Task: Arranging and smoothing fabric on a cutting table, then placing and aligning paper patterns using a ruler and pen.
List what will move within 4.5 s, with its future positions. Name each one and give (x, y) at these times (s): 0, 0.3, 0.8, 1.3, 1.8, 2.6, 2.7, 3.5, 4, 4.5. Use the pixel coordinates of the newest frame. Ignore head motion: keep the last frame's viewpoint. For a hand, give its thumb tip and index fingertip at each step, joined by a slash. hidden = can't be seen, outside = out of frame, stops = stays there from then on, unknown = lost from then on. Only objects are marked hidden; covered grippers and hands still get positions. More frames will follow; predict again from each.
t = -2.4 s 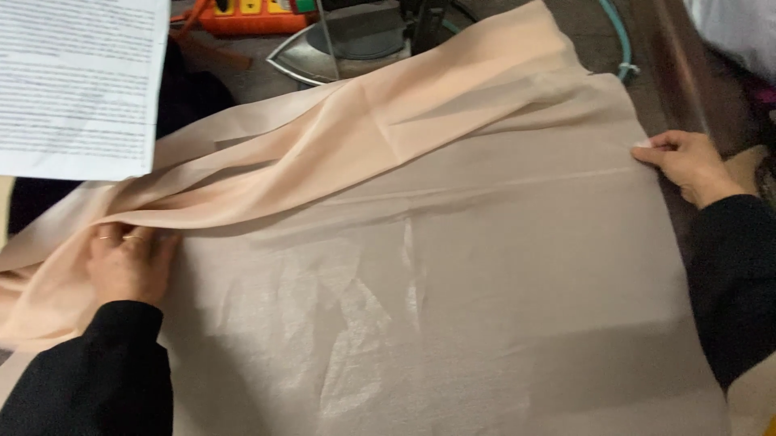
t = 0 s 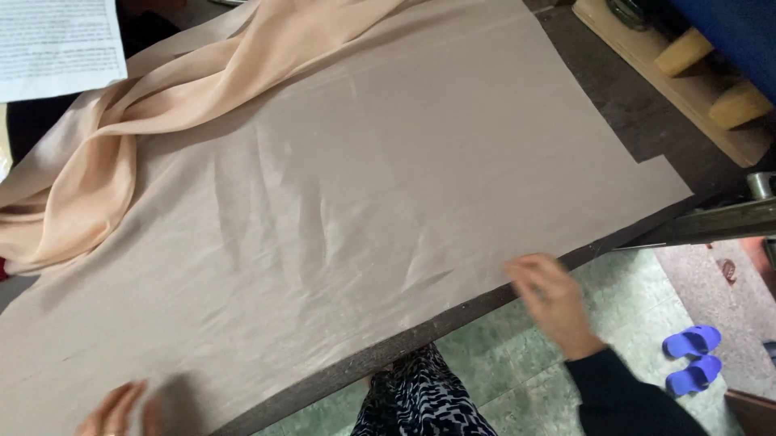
large sheer peach fabric: (327, 182) (319, 196) (316, 201) (309, 206) (305, 219) (297, 228) (296, 228) (292, 221) (297, 215) (316, 210)
left hand: (158, 400)/(151, 383) (212, 400)/(205, 385) (300, 395)/(290, 378) (314, 407)/(296, 382) (317, 407)/(300, 385) (288, 418)/(277, 403) (291, 416)/(281, 401) (307, 410)/(294, 393) stops
right hand: (509, 280)/(501, 270) (424, 320)/(415, 304) (401, 329)/(388, 317) (397, 368)/(378, 342) (389, 373)/(372, 347) (387, 373)/(376, 355) stops

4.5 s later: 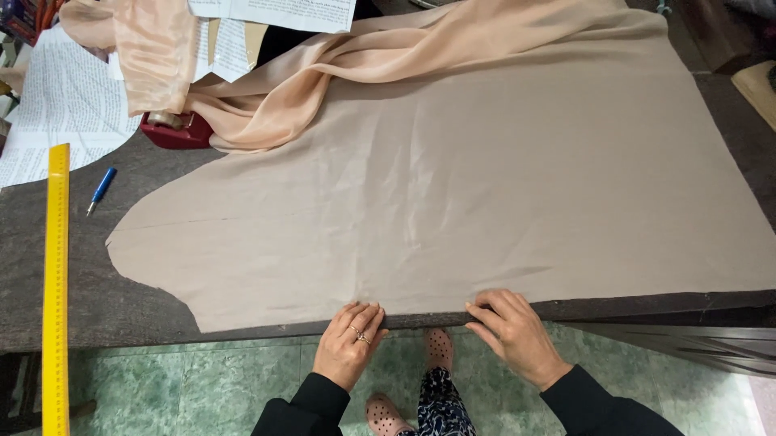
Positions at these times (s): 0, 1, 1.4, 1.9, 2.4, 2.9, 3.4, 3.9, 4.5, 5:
large sheer peach fabric: (455, 163) (450, 171) (450, 176) (437, 128) (348, 147) (365, 139) (372, 136) (366, 157) (398, 101) (407, 101)
printed paper pattern with curved notch: (279, 10) (279, 10) (279, 10) (279, 10) (279, 10) (279, 10) outside (421, 13) (431, 225) (359, 227)
left hand: (385, 330)/(383, 310) (384, 331)/(384, 313) (388, 328)/(384, 319) (383, 331)/(388, 323) (304, 246)/(303, 229) (274, 192)/(262, 170) (269, 186)/(260, 165) (269, 114)/(261, 92) (265, 41)/(265, 46) (252, 13)/(256, 12)
right hand: (470, 327)/(468, 308) (466, 324)/(468, 315) (467, 327)/(470, 319) (368, 168)/(364, 161) (291, 79)/(292, 86) (293, 71)/(296, 63) outside (470, 65)/(469, 68) (492, 238)/(486, 240) (413, 228)/(407, 230)

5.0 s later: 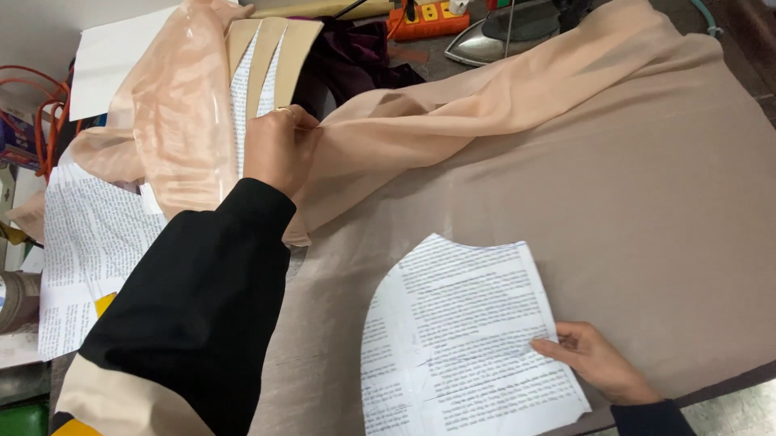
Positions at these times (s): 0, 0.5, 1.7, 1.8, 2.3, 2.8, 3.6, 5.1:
large sheer peach fabric: (497, 200) (498, 199) (507, 243) stops
printed paper pattern with curved notch: (467, 345) (436, 337) (423, 353) (423, 354) (421, 357) (422, 357) (426, 365) (430, 373)
left hand: (313, 134)/(316, 131) (309, 138)/(306, 123) (288, 424)/(290, 404) (293, 427)/(297, 409) (319, 426)/(325, 410) (319, 426)/(325, 408) (318, 429)/(322, 409) outside/(346, 424)
right hand: (534, 345)/(518, 339) (501, 335)/(486, 329) (507, 360)/(507, 353) (508, 364)/(510, 357) (513, 372)/(513, 362) (517, 373)/(513, 365) (521, 380)/(516, 375) (544, 393)/(538, 386)

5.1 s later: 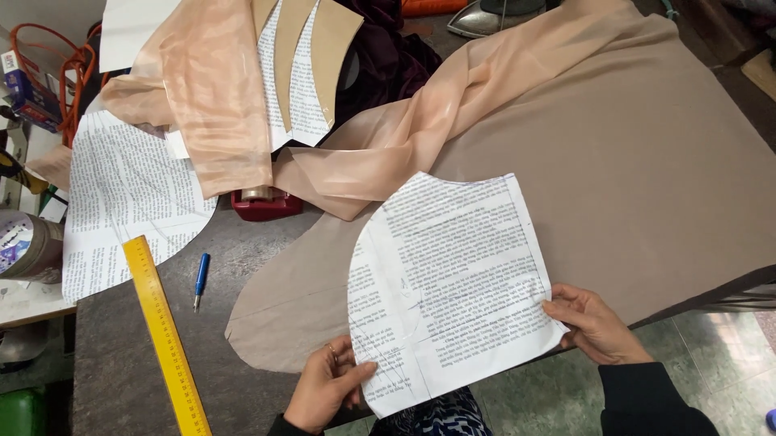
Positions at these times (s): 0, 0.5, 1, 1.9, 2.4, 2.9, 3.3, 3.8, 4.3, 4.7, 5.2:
large sheer peach fabric: (515, 157) (515, 157) (515, 157) (516, 141) (537, 138) (530, 143) (529, 137) (525, 139) (523, 141) (528, 143) (534, 130)
printed paper pattern with curved notch: (449, 288) (493, 331) (486, 286) (484, 256) (460, 253) (445, 252) (449, 246) (447, 245) (447, 245) (443, 239) (449, 250)
left hand: (371, 362)/(372, 342) (354, 295)/(366, 295) (378, 269)/(399, 261) (310, 63)/(311, 60) outside (350, 23)/(358, 5) (336, 74)/(341, 50) (332, 85)/(336, 62) (336, 91)/(341, 67) (333, 93)/(340, 68) (341, 75)/(348, 51)
right hand: (545, 306)/(539, 303) (555, 266)/(540, 241) (562, 278)/(541, 273) (555, 261)/(545, 258) (529, 256)/(520, 252) (514, 257)/(506, 254) (527, 256)/(521, 258) (532, 261)/(526, 264) (534, 265)/(529, 265) (534, 269)/(528, 268) (538, 274)/(533, 276)

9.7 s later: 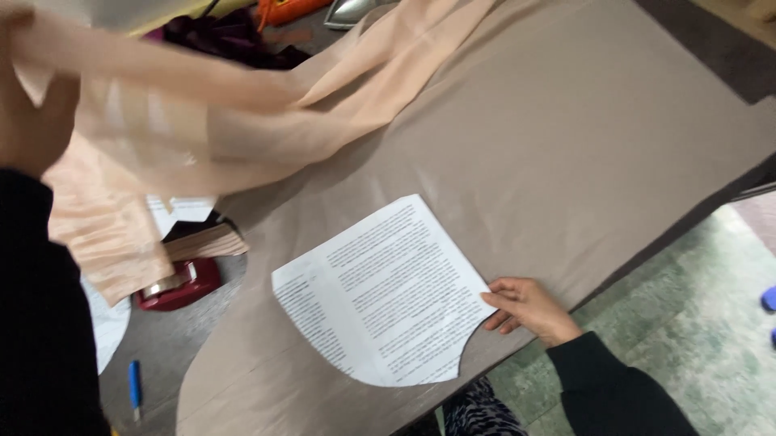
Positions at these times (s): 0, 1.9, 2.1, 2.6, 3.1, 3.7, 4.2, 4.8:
large sheer peach fabric: (443, 157) (450, 168) (450, 168) (450, 168) (450, 168) (455, 176) stops
left hand: (62, 72)/(33, 16) (356, 362)/(354, 348) (357, 366)/(355, 350) (355, 387)/(346, 350) (337, 419)/(333, 399) outside outside outside
right hand: (481, 297)/(477, 297) (477, 291)/(474, 296) (478, 292)/(475, 298) (519, 289)/(513, 295) (525, 281)/(520, 290) (544, 317)/(539, 306) (520, 361)/(508, 352) (510, 365)/(497, 354)

